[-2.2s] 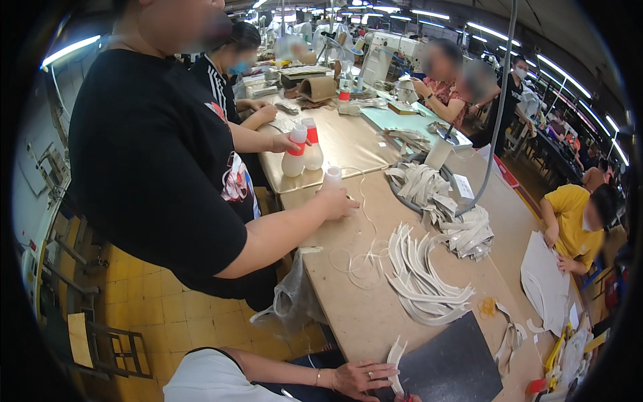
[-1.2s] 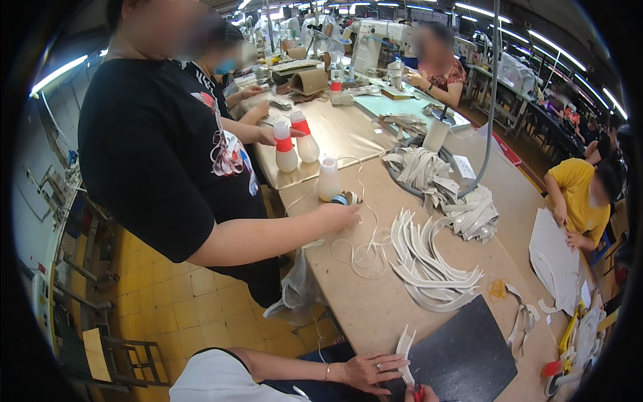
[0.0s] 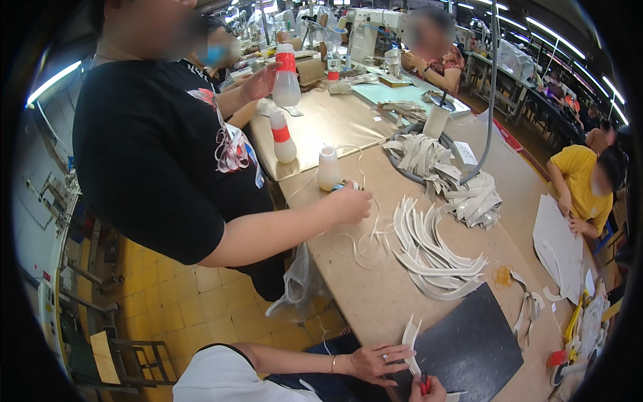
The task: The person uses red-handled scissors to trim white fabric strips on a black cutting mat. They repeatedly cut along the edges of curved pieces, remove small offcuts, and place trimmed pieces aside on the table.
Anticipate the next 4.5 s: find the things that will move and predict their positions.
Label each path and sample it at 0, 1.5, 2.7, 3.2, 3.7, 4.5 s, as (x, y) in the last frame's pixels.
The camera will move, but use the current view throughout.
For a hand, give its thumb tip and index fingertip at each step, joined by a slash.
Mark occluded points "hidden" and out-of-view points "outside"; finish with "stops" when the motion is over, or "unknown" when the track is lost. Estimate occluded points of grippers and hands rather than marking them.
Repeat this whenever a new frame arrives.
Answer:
red-handled thread scissors: (424, 384) (406, 371) (418, 383) (421, 385) stops
curved white fabric strip with edge tape: (412, 358) (395, 353) (410, 366) (411, 369) stops
left hand: (397, 381)/(407, 363) (377, 369)/(388, 350) (392, 380)/(404, 362) (340, 225)/(326, 209) (331, 191)/(318, 180) (374, 338)/(363, 309)
right hand: (417, 377)/(418, 384) (402, 373)/(407, 371) (412, 378)/(416, 378) (416, 379)/(420, 380) stops

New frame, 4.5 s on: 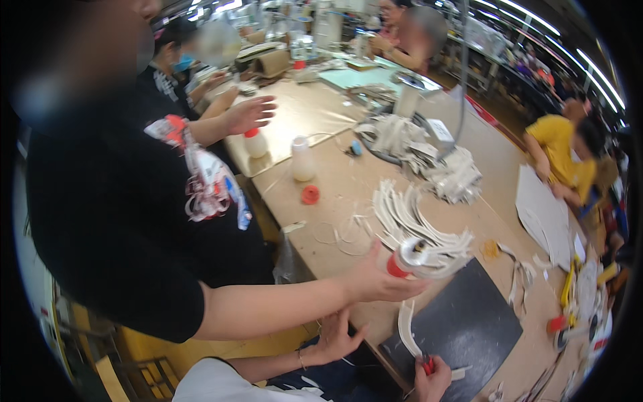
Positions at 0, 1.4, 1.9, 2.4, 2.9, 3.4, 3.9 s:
red-handled thread scissors: (428, 365) (406, 352) (415, 359) (421, 362) (421, 363) (417, 362) (416, 362)
curved white fabric strip with edge tape: (415, 350) (399, 340) (409, 347) stops
plastic bottle with red band and brass nozzle: (401, 262) (364, 260) (397, 310) (376, 292) (374, 281) (367, 278) (365, 277)
left hand: (369, 324)/(353, 297) (366, 272)/(367, 228) (396, 334)/(408, 295) (386, 306)/(390, 274) (388, 293)/(382, 269) stops
right hand: (419, 358)/(423, 363) (404, 355)/(408, 354) (410, 358)/(416, 356) (414, 357)/(420, 359) (414, 358)/(419, 359) stops

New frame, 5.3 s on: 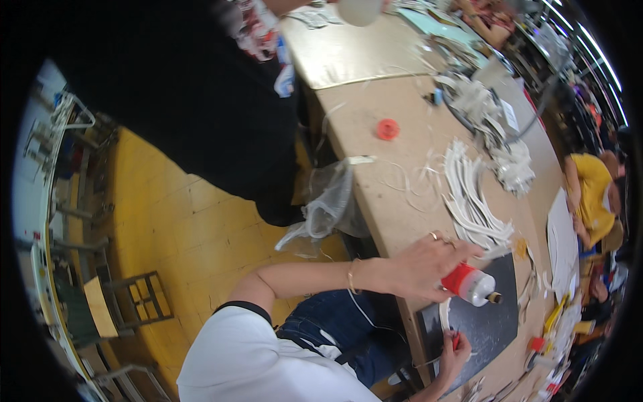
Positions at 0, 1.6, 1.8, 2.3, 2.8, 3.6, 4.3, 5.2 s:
red-handled thread scissors: (455, 340) (444, 369) (444, 369) (445, 366) (437, 354) (432, 330) stops
curved white fabric strip with edge tape: (446, 322) (407, 356) (408, 357) (411, 353) (418, 336) (426, 320) stops
bundle of curved white fabric strips: (472, 204) (472, 204) (472, 204) (472, 204) (472, 204) (466, 200) (522, 232) (467, 210)
left hand: (450, 292)/(474, 259) (315, 242)/(314, 234) (314, 241)/(313, 234) (311, 243)/(309, 236) (315, 252)/(312, 245) (473, 252)/(484, 236) (537, 201)/(546, 169) (493, 184)/(487, 168)
right hand: (448, 330)/(445, 340) (428, 361)/(427, 366) (428, 363)/(427, 368) (429, 359)/(429, 364) (429, 346)/(425, 352) (430, 327)/(426, 328) stops

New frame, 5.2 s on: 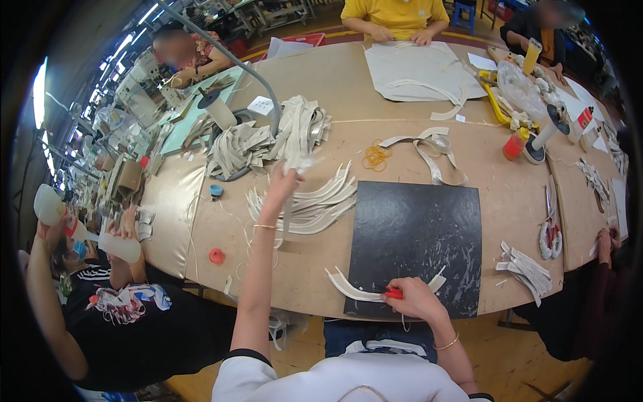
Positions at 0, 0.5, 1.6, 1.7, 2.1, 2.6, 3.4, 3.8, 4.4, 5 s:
red-handled thread scissors: (393, 293) (393, 294) (402, 283) (410, 276) (364, 180) (342, 142) hidden hidden hidden hidden
curved white fabric strip with edge tape: (376, 297) (376, 298) (388, 293) stops
bundle of curved white fabric strips: (309, 208) (309, 207) (297, 210) (296, 209) (302, 156) (322, 127) (479, 94) (519, 55) (512, 45) hidden
left hand: (298, 169)/(289, 162) (300, 180)/(303, 163) (328, 224)/(323, 204) (326, 220)/(321, 204) (316, 162)/(312, 142) (341, 144)/(327, 122) (424, 184)/(401, 126) (355, 292)/(331, 265) (356, 297)/(335, 269) (364, 293)/(341, 266)
right hand: (384, 298)/(392, 297) (385, 298)/(393, 297) (406, 286)/(406, 275) (412, 276)/(411, 265) (328, 195)/(346, 181) (308, 147)/(337, 151) (480, 55)/(472, 62) (524, 25)/(530, 39) (506, 18)/(515, 32) (542, 30)/(541, 35)

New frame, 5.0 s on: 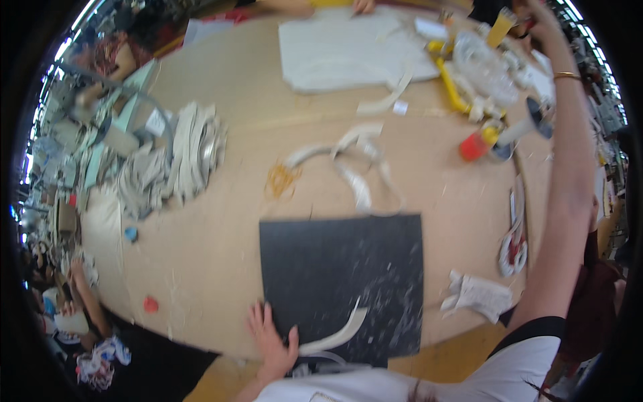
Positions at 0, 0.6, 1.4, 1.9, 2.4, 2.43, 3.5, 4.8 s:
red-handled thread scissors: hidden (372, 340) (343, 351) (323, 338) (342, 332) (342, 331) (367, 329) (356, 351)
curved white fabric strip with edge tape: (327, 343) (323, 341) (324, 329) (318, 319) (322, 318) (322, 317) (329, 317) (320, 321)
left hand: (295, 329)/(265, 305) (305, 351)/(307, 338) (279, 316)/(267, 300) (298, 341)/(301, 322) (297, 341)/(306, 324) (296, 341)/(306, 324) (298, 342)/(316, 324) (305, 342)/(306, 327)
right hand: (525, 3)/(521, 7) (348, 342)/(357, 333) (324, 351)/(334, 346) (312, 335)/(321, 334) (323, 329)/(334, 330) (324, 329)/(335, 330) (346, 328)/(354, 327) (335, 340)/(337, 341)

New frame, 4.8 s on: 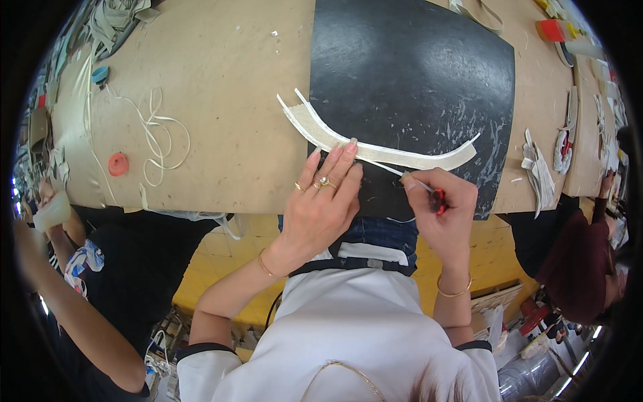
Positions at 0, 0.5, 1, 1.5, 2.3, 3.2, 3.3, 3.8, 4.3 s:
red-handled thread scissors: (438, 200) (442, 204) (437, 211) (437, 223) (438, 233) (449, 219) (452, 216) (420, 195) (389, 200)
curved white fabric strip with edge tape: (374, 154) (374, 152) (376, 161) (379, 164) (378, 165) (378, 163) (378, 162) (370, 168) (360, 170)
left hand: (349, 187)/(360, 159) (377, 178)/(381, 152) (380, 192)/(386, 180) (368, 182)/(381, 171) (360, 171)/(373, 162) (343, 197)/(350, 159) (347, 200)/(351, 159) (339, 222)/(334, 170) (344, 220)/(342, 175)
right hand: (407, 181)/(410, 182) (404, 181)/(397, 188) (403, 189)/(392, 204) (402, 197)/(390, 209) (404, 203)/(393, 215) (421, 199)/(424, 205) (426, 194)/(430, 198) (391, 201)/(408, 191) (362, 189)/(372, 186)

